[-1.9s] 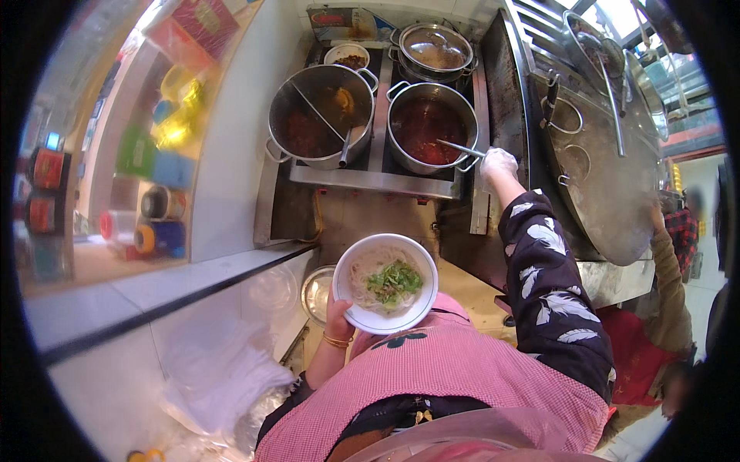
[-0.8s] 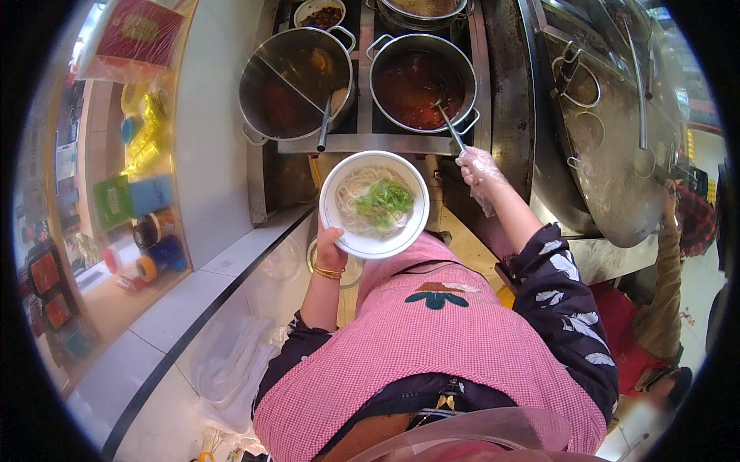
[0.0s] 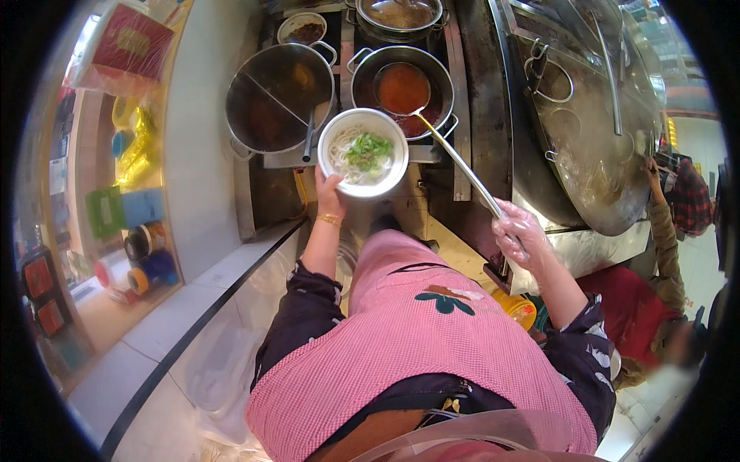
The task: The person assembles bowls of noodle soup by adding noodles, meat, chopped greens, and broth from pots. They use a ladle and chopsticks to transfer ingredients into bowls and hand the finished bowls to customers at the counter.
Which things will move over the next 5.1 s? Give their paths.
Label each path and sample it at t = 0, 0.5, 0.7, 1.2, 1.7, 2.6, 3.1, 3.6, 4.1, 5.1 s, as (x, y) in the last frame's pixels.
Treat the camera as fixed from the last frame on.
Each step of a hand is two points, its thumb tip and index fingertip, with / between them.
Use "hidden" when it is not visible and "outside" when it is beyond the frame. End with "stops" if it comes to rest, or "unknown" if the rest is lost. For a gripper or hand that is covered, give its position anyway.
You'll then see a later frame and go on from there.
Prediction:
white bowl of noodles: (363, 152) (381, 121) (382, 121) (367, 115) (319, 150) (323, 151) (344, 113) (348, 103) (317, 137) outside
long metal ladle: (437, 136) (431, 143) (445, 132) (455, 124) (435, 118) (420, 120) (408, 130) (437, 113) (420, 130) hidden
left hand: (339, 177)/(331, 152) (350, 131)/(345, 121) (347, 133)/(346, 121) (334, 134)/(331, 120) (283, 173)/(290, 159) (291, 170)/(292, 156) (307, 126)/(310, 120) (308, 118)/(310, 111) (268, 153)/(279, 136) outside
right hand: (500, 224)/(490, 200) (486, 252)/(478, 219) (492, 246)/(487, 214) (520, 252)/(511, 217) (452, 161)/(454, 146) (466, 179)/(460, 168) (498, 244)/(478, 211) (507, 246)/(502, 206) (435, 182)/(432, 175) (419, 455)/(422, 449)

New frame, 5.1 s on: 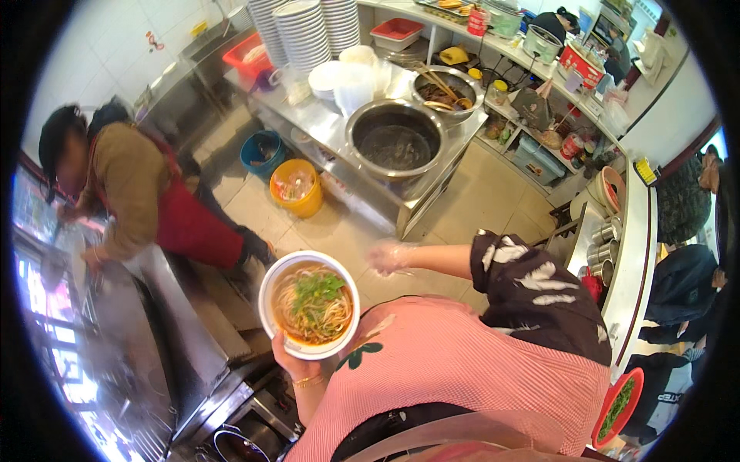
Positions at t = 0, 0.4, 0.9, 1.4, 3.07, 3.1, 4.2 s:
white bowl of noodles: (309, 305) (294, 279) (293, 327) (367, 343) (356, 321) stops
pair of long wooden chopsticks: (437, 82) (437, 82) (285, 176) (333, 240) (369, 234) (368, 227) (337, 210)
left hand: (279, 328)/(289, 307) (254, 301)/(267, 279) (274, 362)/(270, 339) (368, 378)/(359, 362) (369, 349)/(354, 347) stops
right hand: (373, 264)/(368, 264) (359, 174)/(356, 176) (296, 199)/(307, 186) (313, 252)/(323, 246) (355, 251)/(361, 259) (355, 245)/(361, 253) (330, 202)/(333, 214)

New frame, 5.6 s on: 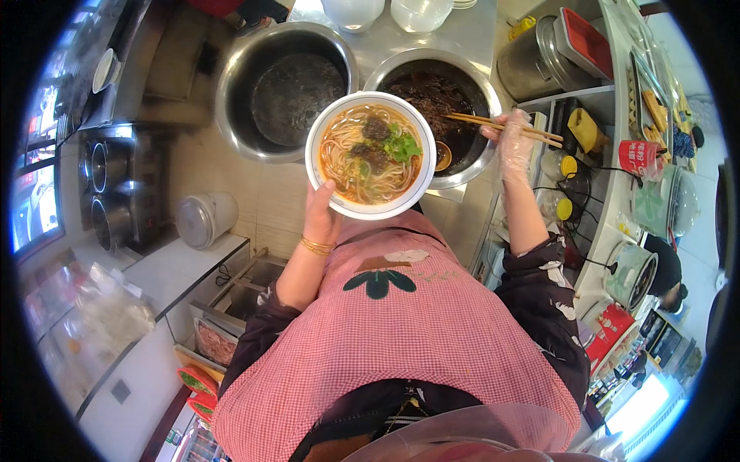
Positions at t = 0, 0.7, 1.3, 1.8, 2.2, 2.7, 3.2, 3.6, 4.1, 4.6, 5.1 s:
white bowl of noodles: (370, 155) (358, 163) (348, 221) (330, 409) (356, 433) (378, 429) (379, 438) (380, 445) (380, 456) stops
white bowl of noodles: (105, 70) (105, 70) (105, 70) (105, 70) (105, 70) (105, 70) (105, 70) (97, 41) (65, 196) (193, 345) (205, 395)
pair of long wooden chopsticks: (504, 127) (467, 197) (471, 97) hidden hidden hidden hidden hidden hidden hidden hidden
chunk of dark braised meat: (439, 114) (380, 153) hidden hidden hidden hidden hidden hidden hidden hidden hidden
left hand: (332, 182)/(332, 159) (334, 180)/(330, 155) (337, 210)/(328, 188) (351, 366)/(332, 356) (382, 419)/(370, 414) (392, 413)/(386, 408) (196, 297)/(193, 301) (172, 230)/(174, 232) (135, 202)/(147, 204) (212, 355)/(221, 353) (234, 389)/(241, 382)
right hand: (519, 109)/(502, 117) (485, 201)/(465, 197) (484, 115)/(478, 109) (374, 23)/(359, 35) (269, 215)/(265, 223) (186, 151)/(191, 151) (137, 52)/(146, 49) (155, 24)/(157, 14) (124, 131)/(125, 137) (150, 352)/(152, 355) (175, 360)/(175, 360)

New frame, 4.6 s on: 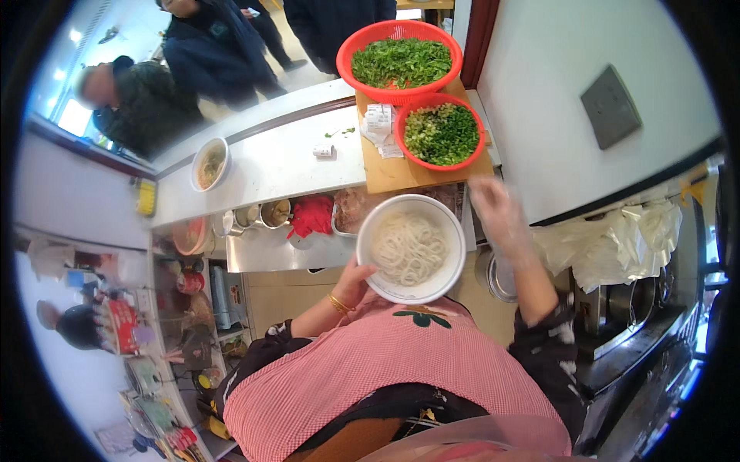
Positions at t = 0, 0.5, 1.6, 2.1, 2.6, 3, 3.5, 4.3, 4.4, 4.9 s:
white bowl of noodles: (410, 248) (355, 193) (350, 144) (352, 153) (355, 158) (327, 175) (244, 267) (244, 253) stops
small metal seasoning spoon: hidden (270, 195) (270, 195) (270, 195) (270, 195) (270, 195) (296, 210) (279, 216) (269, 217) hidden
pinch of chopped scallions: hidden (462, 147) (364, 163) (368, 174) (361, 165) hidden hidden hidden hidden hidden
pinch of chopped cilantro: hidden hidden hidden (401, 89) (399, 62) (332, 173) (270, 273) (278, 258) stops
left hand: (374, 268)/(381, 242) (341, 230)/(352, 208) (351, 188)/(358, 171) (327, 191)/(341, 179) (326, 184)/(337, 173) (317, 204)/(324, 185) (250, 300)/(254, 284) (258, 283)/(260, 271) stops
right hand: (477, 195)/(477, 183) (459, 151)/(460, 147) (376, 161)/(374, 146) (400, 105)/(406, 94) (404, 66)/(400, 64) (355, 171)/(343, 166) (309, 209)/(319, 206) (311, 221)/(313, 222) (301, 220)/(304, 219) (283, 209)/(286, 212)

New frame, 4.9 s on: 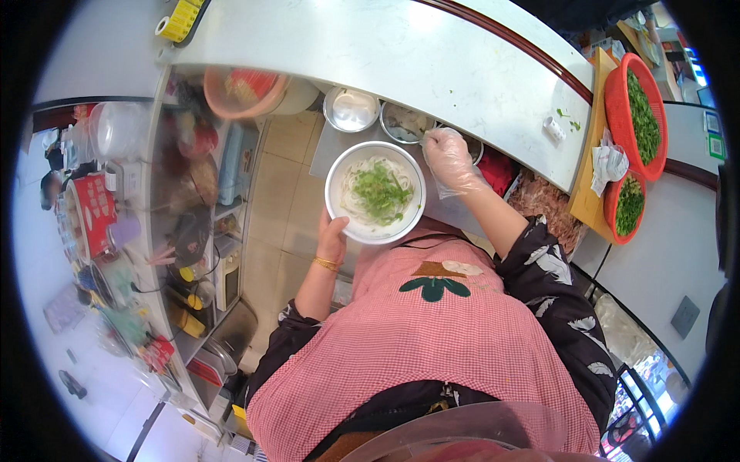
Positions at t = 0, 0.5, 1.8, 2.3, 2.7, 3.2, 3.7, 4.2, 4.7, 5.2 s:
white bowl of noodles: (375, 193) (367, 186) (397, 221) (388, 212) (468, 215) (502, 204) (540, 228) (566, 245) (571, 200) (561, 146)
long metal ladle: hidden hidden (557, 254) (535, 270) (530, 284) (526, 294) (549, 313) (541, 327) (566, 336) (523, 272)
left hand: (345, 218)/(339, 194) (335, 211)/(328, 184) (350, 191)/(387, 174) (336, 196)/(365, 180) (426, 190)/(451, 175) (473, 176)/(490, 168) (528, 203)/(532, 195) (561, 213)/(558, 210) (555, 165)/(557, 162) (545, 108)/(550, 104)
right hand: (430, 139)/(426, 141) (442, 146)/(442, 145) (541, 277)/(534, 275) (516, 276)/(509, 275) (507, 292)/(507, 292) (480, 330)/(487, 319) (469, 401)/(480, 376) (444, 387)/(467, 378) (482, 424)/(497, 394) (485, 293)/(493, 287)

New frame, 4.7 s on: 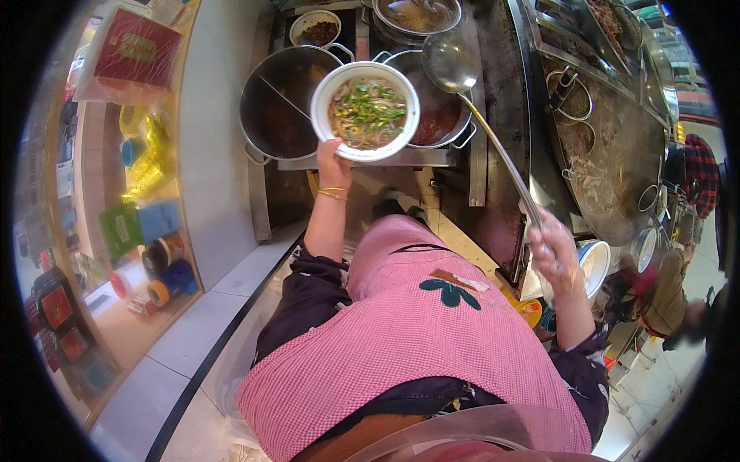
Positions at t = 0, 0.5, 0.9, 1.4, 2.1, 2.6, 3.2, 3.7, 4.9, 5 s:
white bowl of noodles: (365, 111) (317, 142) (336, 144) (370, 113) (373, 106) (353, 129) (476, 332) (482, 408) (464, 414) (468, 413)
long metal ladle: (484, 126) (443, 131) (457, 130) (442, 141) (477, 131) (441, 141) hidden hidden hidden hidden
pair of long wooden chopsticks: hidden hidden hidden hidden hidden hidden hidden (468, 456) (485, 441) (487, 433)
left hand: (335, 140)/(335, 128) (289, 176)/(288, 152) (307, 174)/(309, 156) (337, 137)/(341, 125) (336, 133)/(343, 122) (308, 155)/(314, 135) (462, 329)/(474, 318) (491, 407)/(493, 398) (454, 417)/(464, 403) (457, 415)/(468, 402)
right hand: (543, 234)/(529, 203) (458, 173)/(456, 160) (499, 194)/(494, 176) (516, 257)/(506, 220) (529, 262)/(531, 229) (449, 187)/(454, 165) (458, 330)/(457, 323) (455, 419)/(457, 416) (494, 440)/(490, 435) (495, 434)/(492, 428)

